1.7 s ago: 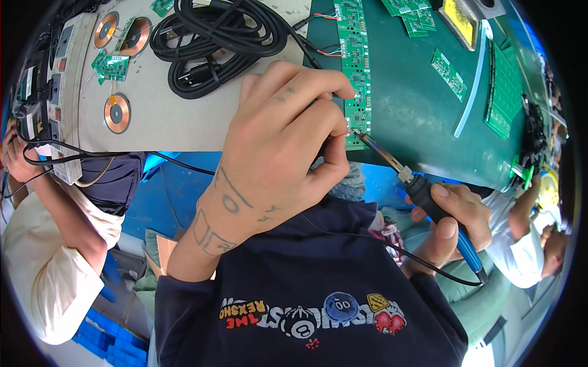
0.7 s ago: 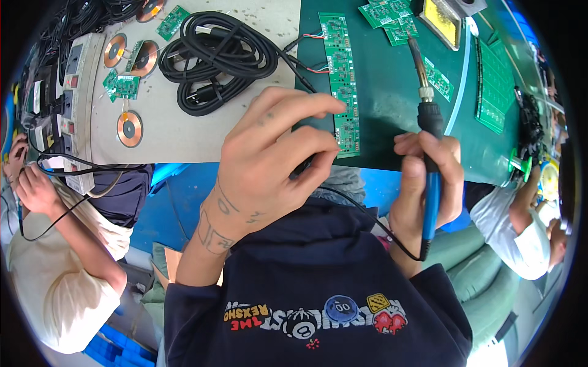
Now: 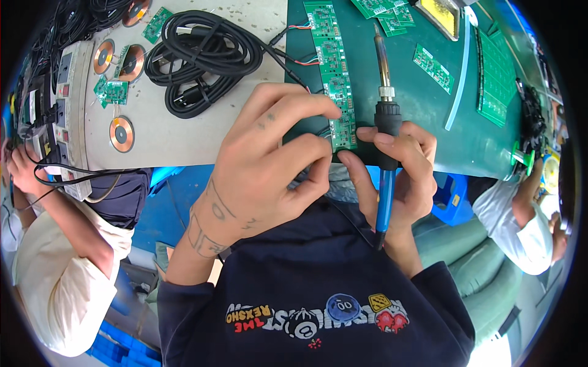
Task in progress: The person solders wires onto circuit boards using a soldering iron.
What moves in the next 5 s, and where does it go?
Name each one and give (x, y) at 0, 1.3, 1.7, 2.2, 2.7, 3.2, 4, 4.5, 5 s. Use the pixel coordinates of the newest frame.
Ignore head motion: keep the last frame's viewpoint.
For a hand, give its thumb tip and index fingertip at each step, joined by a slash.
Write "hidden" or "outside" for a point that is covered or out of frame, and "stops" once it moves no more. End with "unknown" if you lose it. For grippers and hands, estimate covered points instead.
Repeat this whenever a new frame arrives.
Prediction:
soldering iron with blue handle: (388, 124) (390, 207) (385, 205) (383, 206) (454, 157) (386, 89) (426, 96) (422, 96) (437, 94)
green circuit board strip with wires: (334, 73) (334, 75) (334, 77) (333, 78) (331, 74) (325, 77) (299, 120) outside hidden
bunch of coiled black cables: (204, 61) (204, 61) (204, 61) (204, 61) (204, 61) (204, 61) (209, 84) hidden hidden
left hand: (318, 156)/(326, 154) (303, 149)/(311, 148) (303, 148)/(313, 147) (303, 146)/(312, 147) (304, 144)/(314, 144) (283, 189)/(274, 172) (227, 94)/(234, 51) unknown
right hand: (345, 157)/(372, 137) (382, 231)/(394, 213) (379, 229)/(384, 216) (377, 228)/(377, 219) (424, 181)/(445, 160) (364, 113)/(363, 92) (389, 123)/(409, 96) (393, 114)/(401, 103) (367, 125)/(370, 110)

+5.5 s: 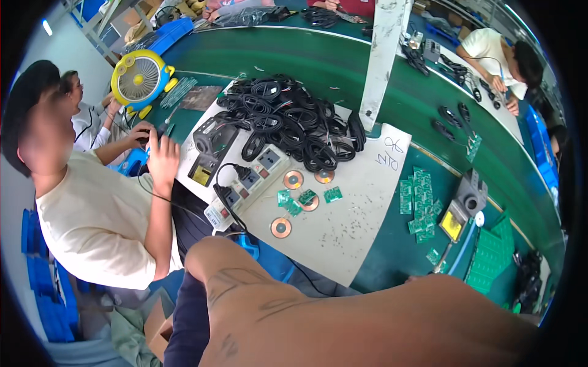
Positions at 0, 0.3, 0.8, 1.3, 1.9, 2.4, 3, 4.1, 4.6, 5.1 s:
soldering iron with blue handle: (437, 269) (440, 260) (433, 267) (427, 274) (425, 279) (419, 277) (421, 278) (429, 282) (434, 278) (436, 281)
green circuit board strip: hidden hidden hidden hidden hidden hidden hidden (400, 202) (346, 251) (357, 247)
left hand: (174, 147)/(170, 142) (227, 152)/(222, 147) (297, 170)/(293, 166) (337, 198)/(334, 196) (359, 239)/(357, 240) (339, 297)/(335, 300) (403, 308)/(401, 313) (375, 234)/(435, 189) (328, 291)/(375, 243) (351, 285)/(379, 236)

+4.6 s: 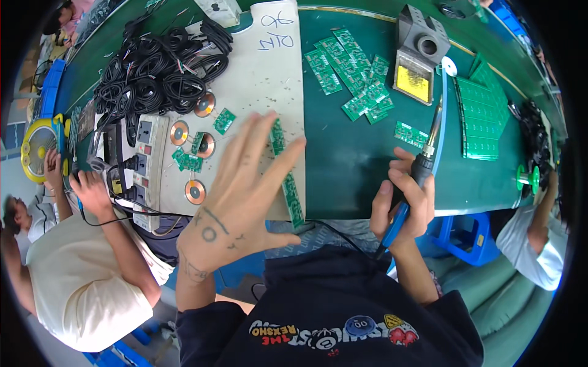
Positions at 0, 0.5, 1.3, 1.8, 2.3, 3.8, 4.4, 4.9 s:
soldering iron with blue handle: (422, 170) (427, 174) (415, 170) (416, 167) (413, 160) (333, 265) (381, 158) (356, 138)
green circuit board strip: (287, 174) (301, 162) (311, 152) stops
coiled black cable: hidden hidden (179, 54) (113, 51) (271, 257) (271, 285) (291, 213) (282, 221)
left hand: (289, 233)/(310, 152) (315, 213)/(315, 139) (188, 58)/(190, 37) (85, 39)/(77, 34) (279, 210)/(285, 202) (283, 276)/(284, 273) (301, 203)/(299, 192) (278, 198)/(275, 193)
right hand: (387, 183)/(389, 174) (391, 186)/(395, 181) (390, 182)/(388, 178) (390, 181)/(387, 176) (393, 179)/(386, 171) (298, 277)/(320, 288) (323, 206)/(355, 208) (324, 184)/(327, 175)

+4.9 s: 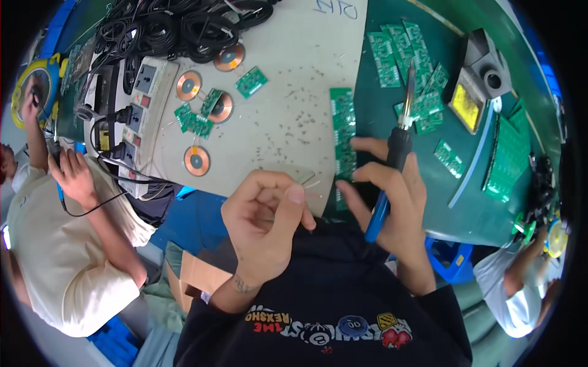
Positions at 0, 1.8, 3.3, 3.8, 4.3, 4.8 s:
soldering iron with blue handle: (399, 149) (384, 228) (408, 186) (399, 190) (373, 184) (373, 196)
green circuit board strip: (345, 145) (325, 149) (325, 150) (325, 150) (324, 144) (327, 157)
coiled black cable: (299, 220) (305, 232) (309, 233) (309, 228) (278, 216) (286, 182)
left hand: (299, 194)/(297, 186) (319, 220)/(321, 203) (341, 222)/(342, 216) (332, 220)/(332, 217) (302, 194)/(298, 191) (298, 167)/(297, 165)
right hand: (349, 185)/(360, 181) (346, 235)/(347, 239) (352, 223)/(372, 219) (351, 224)/(365, 220) (345, 207)/(338, 200) (342, 226)/(335, 210)

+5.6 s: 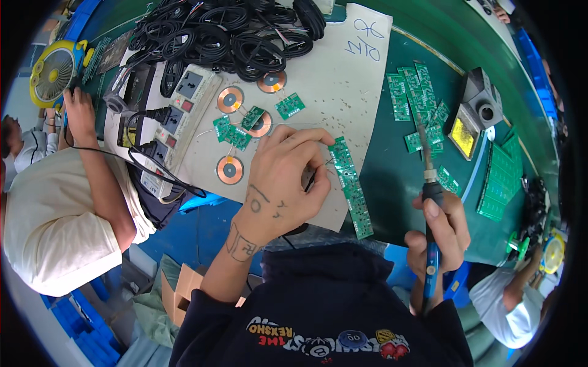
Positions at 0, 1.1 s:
soldering iron with blue handle: (432, 197) (385, 177)
coiled black cable: (310, 180) (307, 203)
left hand: (319, 174)/(315, 174) (319, 192)/(315, 194)
right hand: (397, 229)/(411, 202) (378, 193)/(376, 160)

